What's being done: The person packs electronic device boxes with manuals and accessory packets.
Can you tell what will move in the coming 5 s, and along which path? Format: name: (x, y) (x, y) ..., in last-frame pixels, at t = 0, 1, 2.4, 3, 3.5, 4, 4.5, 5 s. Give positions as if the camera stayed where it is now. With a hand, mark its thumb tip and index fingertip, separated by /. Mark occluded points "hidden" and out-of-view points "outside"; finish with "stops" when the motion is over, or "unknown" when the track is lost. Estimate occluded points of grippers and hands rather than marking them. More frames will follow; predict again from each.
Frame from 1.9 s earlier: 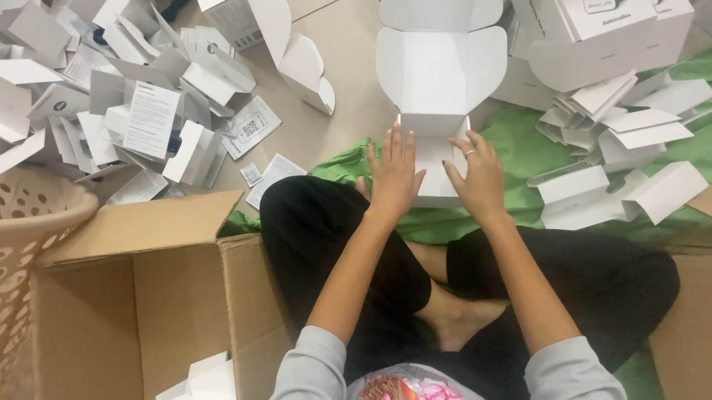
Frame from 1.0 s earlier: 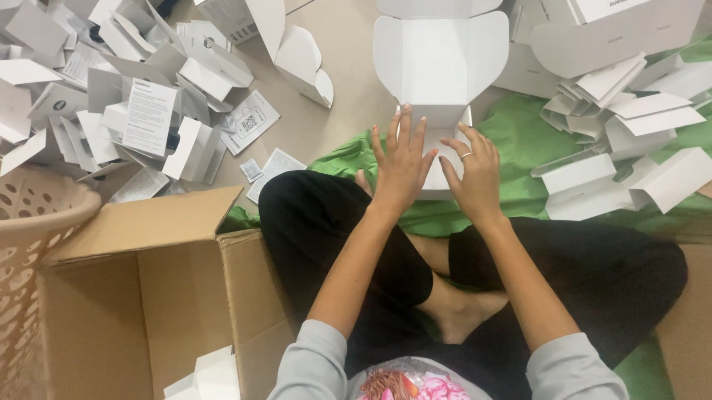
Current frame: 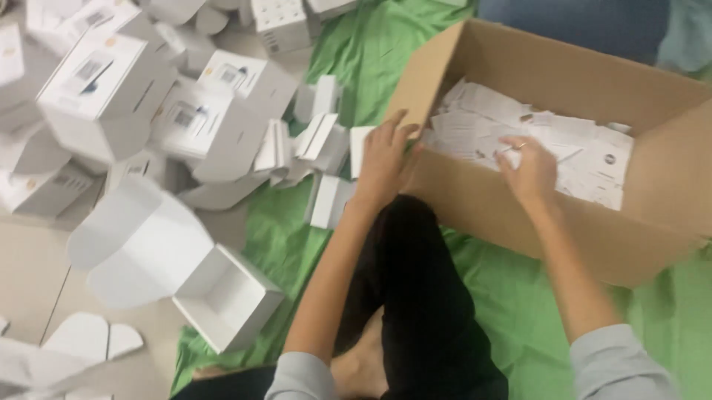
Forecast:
white QR code card: hidden hidden (477, 160) (474, 155) (474, 143) (469, 146) (473, 135) hidden
white manual with Jio logo: (610, 158) (610, 158) (610, 158) (610, 158) (610, 158) (611, 147) (549, 56) (517, 82)
left hand: (421, 148)/(415, 124) (461, 173)/(448, 163) (453, 174)/(445, 159) (460, 168)/(444, 136) (454, 149)/(456, 143) (449, 154)/(452, 144) (456, 143)/(456, 138) (467, 122)/(465, 123)
right hand: (498, 155)/(504, 140) (459, 164)/(489, 129) (478, 168)/(498, 152) (489, 133)/(489, 130) (569, 162)/(599, 157) (593, 172)/(614, 170) (530, 100)/(528, 93) (517, 112)/(504, 104)

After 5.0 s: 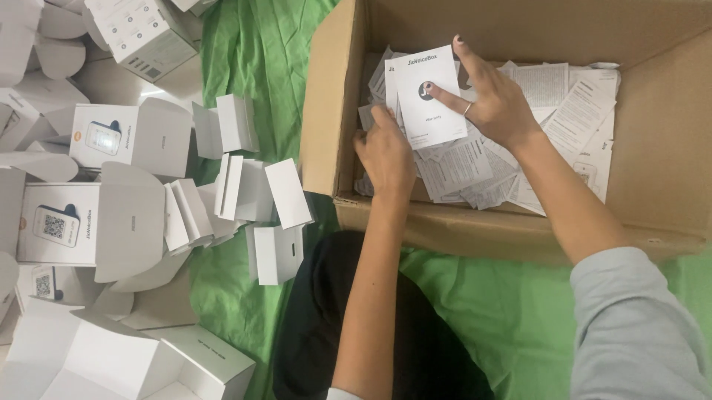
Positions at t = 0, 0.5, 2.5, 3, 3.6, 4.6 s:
white manual with Jio logo: (425, 97) (425, 101) (153, 363) (169, 353) (194, 361) (194, 361)
left hand: (391, 119)/(389, 118) (403, 113)/(398, 119) (177, 382)/(166, 376) (162, 378)/(143, 377) (267, 214)/(249, 194) (371, 122)/(376, 108)

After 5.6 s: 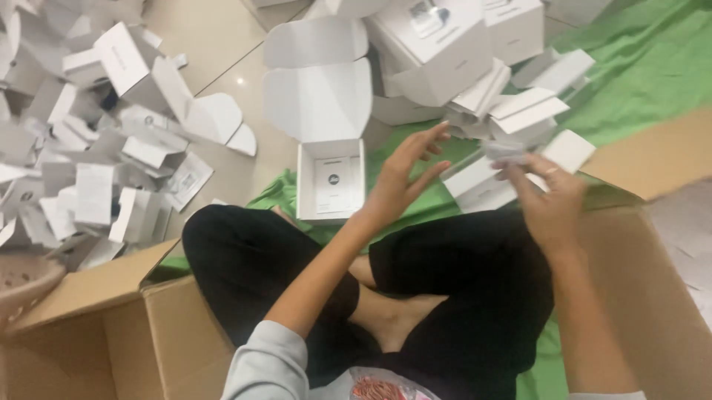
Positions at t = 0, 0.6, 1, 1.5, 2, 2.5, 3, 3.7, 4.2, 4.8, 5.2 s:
white Jio product box with hinged lid: (330, 161) (335, 165) (353, 166) stops
small white accessory packet: (506, 152) (311, 175) (311, 175) (311, 175) (311, 175) (311, 175) (311, 175) hidden hidden hidden hidden
folded white cardboard insert with slot: (478, 184) (478, 184) (478, 184) (478, 184) (474, 172) (422, 134) (344, 135) (342, 173) (348, 170) (335, 185) (335, 185)
left hand: (447, 167)/(446, 123) (299, 167)/(289, 156) (317, 178)/(308, 171) (304, 165)/(298, 160) (324, 166)/(321, 159) (325, 161)/(324, 154) (311, 172)/(303, 149) (327, 202)/(334, 195) (330, 192)/(330, 184) (89, 331)/(80, 330) outside
right hand: (508, 166)/(503, 159) (350, 178)/(350, 153) (361, 182)/(360, 157) (318, 180)/(318, 172) (449, 165)/(478, 134) (419, 154)/(427, 136) (357, 168)/(358, 171) (356, 198)/(351, 189) (362, 190)/(355, 185) (131, 328)/(115, 330) outside

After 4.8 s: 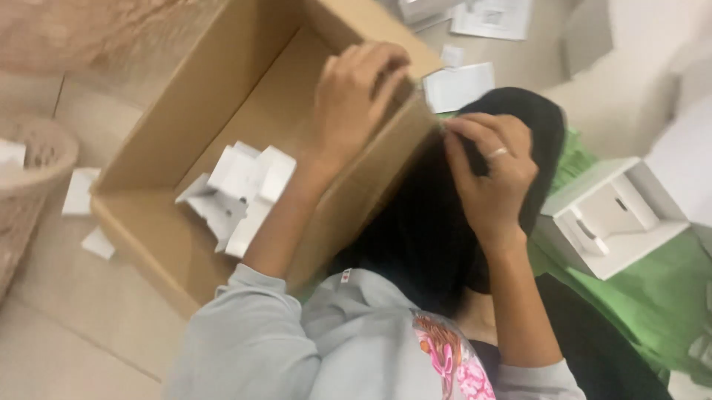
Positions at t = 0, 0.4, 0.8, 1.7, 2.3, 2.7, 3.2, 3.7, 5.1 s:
white cardboard insert with round holes: (256, 183) (239, 202) (285, 148) outside outside outside outside outside outside
left hand: (402, 81)/(402, 72) (300, 205)/(281, 182) (287, 125)/(277, 100) outside (693, 209)/(669, 172) (684, 216)/(669, 189) (645, 208)/(674, 178) (621, 206)/(662, 179) (596, 203)/(652, 178)
right hand: (447, 139)/(449, 128) (288, 192)/(290, 174) (389, 166)/(388, 154) outside (704, 272)/(693, 272) outside (687, 269)/outside (688, 266)/outside (638, 254)/(692, 241)

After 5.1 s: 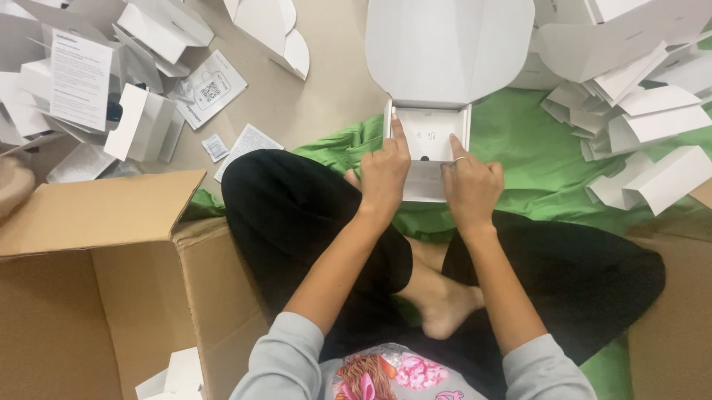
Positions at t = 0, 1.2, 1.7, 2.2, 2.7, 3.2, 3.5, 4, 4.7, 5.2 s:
white Jio product box with hinged lid: (428, 133) (451, 134) (459, 146) (447, 131) (430, 123) (444, 127) (436, 133) (438, 129) (438, 131) (431, 133)
white cardboard insert with round holes: (427, 139) (514, 168) (514, 168) (514, 168) (514, 168) (514, 168) hidden hidden hidden hidden
left hand: (385, 160)/(390, 115) (403, 137)/(383, 120) (394, 115)/(395, 106) (378, 115)/(379, 96) (374, 111)/(368, 96) (396, 127)/(390, 113) (382, 144)/(382, 142) (383, 136)/(382, 137) (384, 146)/(388, 128) (383, 150)/(387, 137)
right hand: (444, 169)/(456, 133) (497, 90)/(495, 97) (497, 117)/(516, 100) (472, 94)/(466, 88) (460, 85)/(461, 72) (463, 130)/(462, 117) (453, 154)/(452, 139) (456, 144)/(456, 133) (455, 153)/(454, 145) (450, 164)/(445, 154)

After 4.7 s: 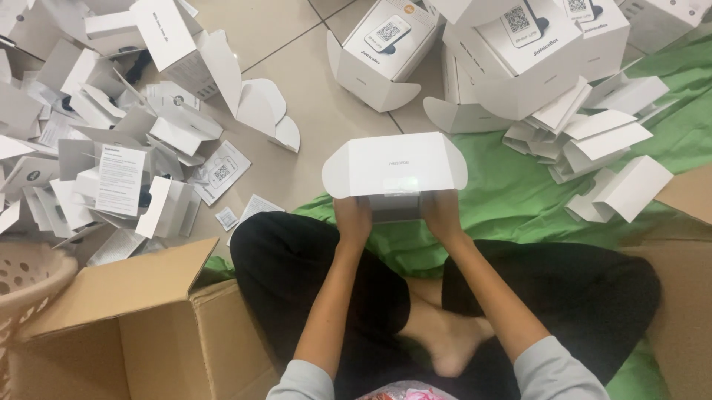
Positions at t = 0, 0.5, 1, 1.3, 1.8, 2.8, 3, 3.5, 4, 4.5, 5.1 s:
white Jio product box with hinged lid: (395, 176) (396, 179) (413, 172) (406, 170) (407, 168) (401, 165) (407, 170) (452, 177) outside outside outside
left hand: (362, 196)/(363, 181) (365, 200)/(366, 189) (348, 174)/(349, 163) (365, 178)/(357, 145) (384, 188)/(371, 149) (390, 183)/(372, 161) (381, 179)/(371, 166) (322, 176)/(346, 169) (333, 183)/(356, 176) (349, 177)/(368, 173) (387, 183)/(388, 175)
right hand: (428, 192)/(426, 186) (431, 203)/(424, 195) (458, 188)/(455, 175) (496, 167)/(493, 135) (471, 173)/(470, 134) (431, 172)/(445, 152) (436, 161)/(435, 163) (494, 174)/(464, 174) outside (368, 173)/(358, 152) (421, 177)/(420, 160)

